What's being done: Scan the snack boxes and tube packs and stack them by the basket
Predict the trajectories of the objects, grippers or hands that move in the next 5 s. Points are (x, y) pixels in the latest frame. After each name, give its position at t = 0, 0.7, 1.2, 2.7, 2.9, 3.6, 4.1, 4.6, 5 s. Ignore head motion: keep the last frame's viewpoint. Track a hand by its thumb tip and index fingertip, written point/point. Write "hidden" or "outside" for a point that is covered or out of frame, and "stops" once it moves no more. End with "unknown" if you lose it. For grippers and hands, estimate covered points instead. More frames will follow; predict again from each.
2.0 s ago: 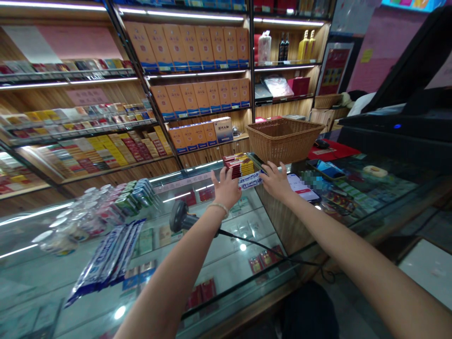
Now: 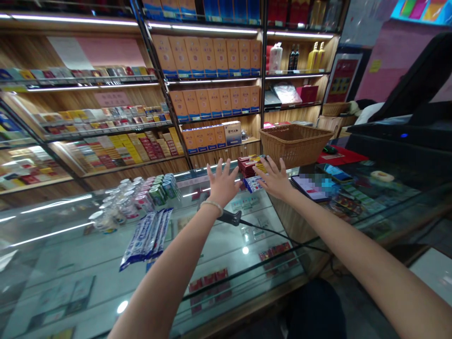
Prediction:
blue and white tube pack: (154, 234) (154, 234) (154, 234) (154, 234) (154, 234) (154, 234) (158, 238) (158, 231) (167, 210)
left hand: (240, 182)/(239, 169) (182, 197)/(180, 183) (162, 211)/(160, 199) (145, 240)/(145, 229) (156, 252)/(155, 234) (158, 265)/(158, 243) (156, 259)/(160, 248) (154, 251)/(160, 243) (153, 235)/(158, 232)
right hand: (257, 180)/(254, 168) (212, 191)/(209, 175) (209, 197)/(207, 183) (163, 216)/(163, 205) (163, 217)/(166, 211) (161, 220)/(168, 216) (164, 218)/(167, 214) (171, 203)/(172, 205) (184, 187)/(187, 188)

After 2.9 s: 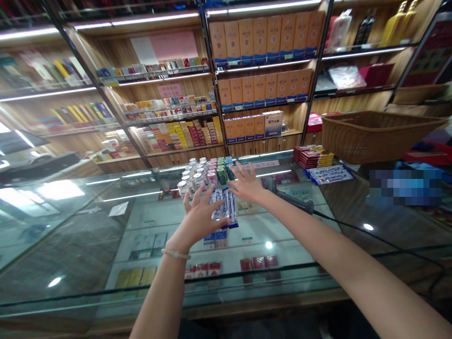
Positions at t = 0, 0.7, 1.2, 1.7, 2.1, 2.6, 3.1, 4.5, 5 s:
blue and white tube pack: (227, 205) (227, 205) (229, 207) (232, 200) (242, 182) (270, 167) (278, 169) stops
left hand: (228, 218)/(225, 203) (230, 229)/(227, 211) (228, 224)/(230, 215) (228, 216)/(232, 211) (228, 202)/(232, 201) (247, 180)/(246, 181) (254, 176)/(254, 178) (269, 181)/(268, 170) (260, 177)/(262, 171)
right hand: (229, 190)/(229, 185) (225, 193)/(228, 190) (228, 191)/(228, 188) (235, 179)/(234, 181) (250, 165)/(250, 166) (283, 164)/(284, 163) (291, 168)/(293, 170) (292, 163)/(290, 168) (297, 163)/(295, 159)

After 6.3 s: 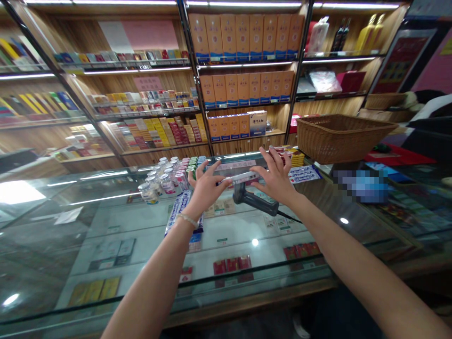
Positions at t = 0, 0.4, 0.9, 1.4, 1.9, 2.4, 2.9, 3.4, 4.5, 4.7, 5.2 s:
black handheld barcode scanner: (253, 200) (253, 200) (253, 200) (253, 200) (248, 198) (264, 191) (266, 199) (266, 197) (243, 198) stops
blue and white tube pack: (240, 178) (239, 177) (242, 177) (232, 172) (230, 172) (234, 174) (235, 175) (236, 176) (228, 172) stops
left hand: (229, 179)/(229, 185) (230, 180)/(229, 177) (232, 185)/(232, 179) (218, 183)/(217, 176) (216, 184)/(218, 178) (220, 185)/(222, 179) unknown
right hand: (252, 181)/(252, 171) (253, 178)/(253, 171) (252, 181)/(252, 173) (242, 204)/(253, 171) (244, 206)/(250, 192) (267, 204)/(267, 197) (270, 213)/(269, 206) (271, 212)/(267, 196) (245, 205)/(243, 187) stops

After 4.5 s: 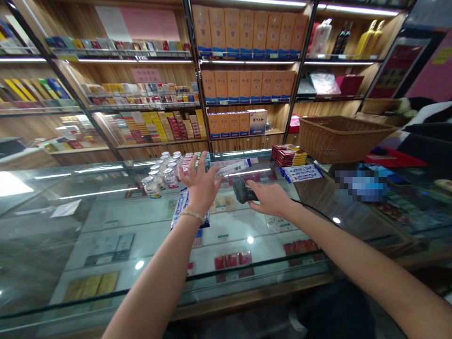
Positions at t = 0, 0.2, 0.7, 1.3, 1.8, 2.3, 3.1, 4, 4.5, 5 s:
black handheld barcode scanner: (250, 193) (251, 193) (252, 194) (261, 189) stops
blue and white tube pack: (234, 168) (234, 168) (236, 168) (242, 169) (251, 173) (260, 168) (289, 165) (305, 167) (298, 173) (298, 174)
left hand: (220, 178)/(220, 172) (221, 178)/(220, 173) (223, 179)/(223, 173) (228, 178)/(229, 172) (240, 180)/(241, 173) (249, 169)/(246, 172) (281, 163)/(278, 168) (298, 174)/(296, 169) (291, 178)/(291, 175) (292, 177)/(292, 176)
right hand: (250, 201)/(247, 183) (250, 201)/(246, 183) (249, 201)/(247, 184) (256, 176)/(258, 162) (267, 172)/(264, 167) (278, 163)/(276, 167) (303, 168)/(302, 159) (322, 169)/(321, 163) (314, 173)/(312, 168) (315, 173)/(310, 170)

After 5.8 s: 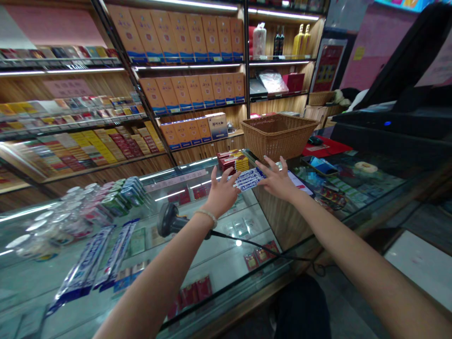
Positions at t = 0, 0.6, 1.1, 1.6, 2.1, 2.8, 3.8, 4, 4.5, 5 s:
blue and white tube pack: (249, 183) (248, 179) (248, 179) (242, 189) stops
left hand: (236, 193)/(241, 193) (232, 191)/(239, 190) (234, 193)/(239, 190) (236, 194)/(242, 182) unknown
right hand: (264, 185)/(258, 186) (263, 185)/(256, 182) (261, 185)/(256, 182) (256, 188)/(251, 172) (255, 187)/(251, 172) (229, 185)/(226, 166) (183, 207)/(186, 193) (185, 210)/(189, 197) (174, 214)/(177, 200) (145, 231)/(142, 217)

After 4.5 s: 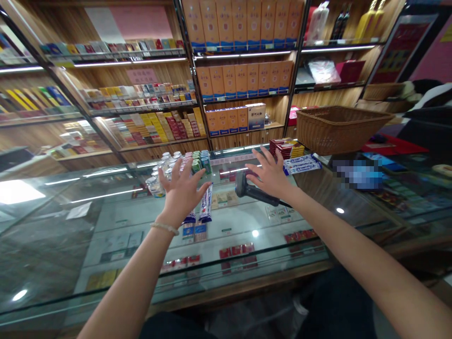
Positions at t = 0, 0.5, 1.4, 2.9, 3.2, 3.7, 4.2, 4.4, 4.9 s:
blue and white tube pack: (191, 217) (191, 217) (191, 217) (220, 166) (237, 160) (245, 157) (249, 163) (246, 164) (227, 165)
left hand: (208, 182)/(206, 174) (201, 198)/(199, 191) (201, 224)/(201, 207) (199, 177)/(199, 180) (213, 168)/(211, 174) (223, 167)/(218, 153) (235, 175)/(236, 167) (233, 175)/(234, 167) (222, 175)/(221, 168)
right hand: (248, 175)/(246, 167) (222, 186)/(218, 176) (209, 189)/(202, 190) (236, 162)/(233, 165) (250, 160)/(249, 161) (258, 159)/(256, 162) (257, 162)/(256, 165) (256, 162)/(254, 164) (245, 189)/(252, 169)

